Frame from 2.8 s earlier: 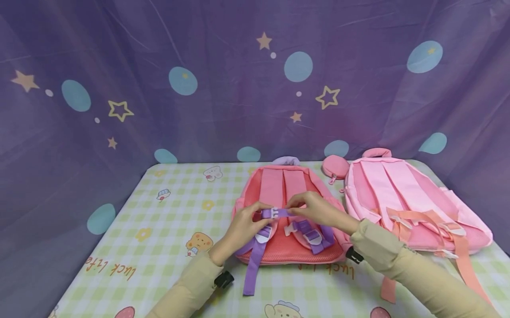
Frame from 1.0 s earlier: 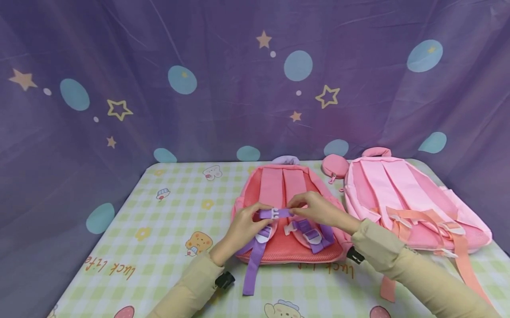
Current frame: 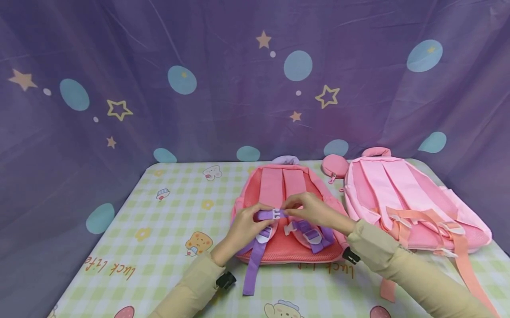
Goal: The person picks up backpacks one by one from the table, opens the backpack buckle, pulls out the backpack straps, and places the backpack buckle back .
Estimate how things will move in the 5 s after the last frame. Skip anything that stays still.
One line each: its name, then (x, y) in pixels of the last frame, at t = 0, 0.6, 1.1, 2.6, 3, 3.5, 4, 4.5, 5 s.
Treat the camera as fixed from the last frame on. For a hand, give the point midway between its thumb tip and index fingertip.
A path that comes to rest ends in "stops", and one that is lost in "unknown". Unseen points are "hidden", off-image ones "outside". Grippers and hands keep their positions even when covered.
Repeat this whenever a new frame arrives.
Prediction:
left hand: (269, 215) (269, 216) (270, 216) (269, 216) (269, 216) (269, 219) (269, 221) (269, 224) (271, 232)

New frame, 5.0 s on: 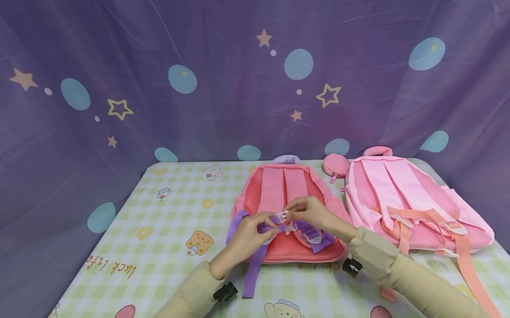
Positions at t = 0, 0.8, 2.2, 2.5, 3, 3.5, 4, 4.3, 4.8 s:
purple backpack chest strap with white buckle: (283, 216) (284, 216) (286, 217) (287, 217) (287, 218) (289, 220) (291, 223) stops
left hand: (271, 231) (277, 237) (275, 217) (275, 217) (276, 216) (276, 216) (275, 217) (275, 218) (280, 223)
right hand: (280, 213) (283, 213) (282, 216) (283, 217) (285, 217) (286, 219) (288, 222) stops

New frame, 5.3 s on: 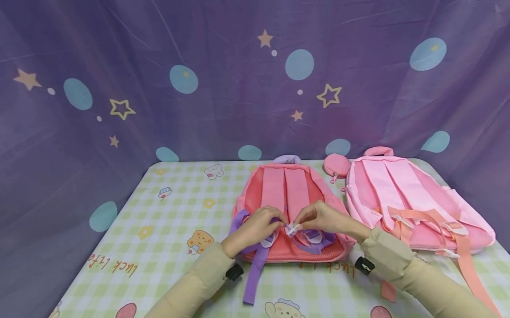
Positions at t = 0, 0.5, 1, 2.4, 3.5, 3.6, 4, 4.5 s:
purple backpack chest strap with white buckle: (294, 229) (296, 231) (300, 231) (299, 231) (300, 235) (301, 236) (299, 240) hidden
right hand: (289, 228) (292, 229) (296, 229) (294, 228) (295, 233) (295, 234) (295, 239) unknown

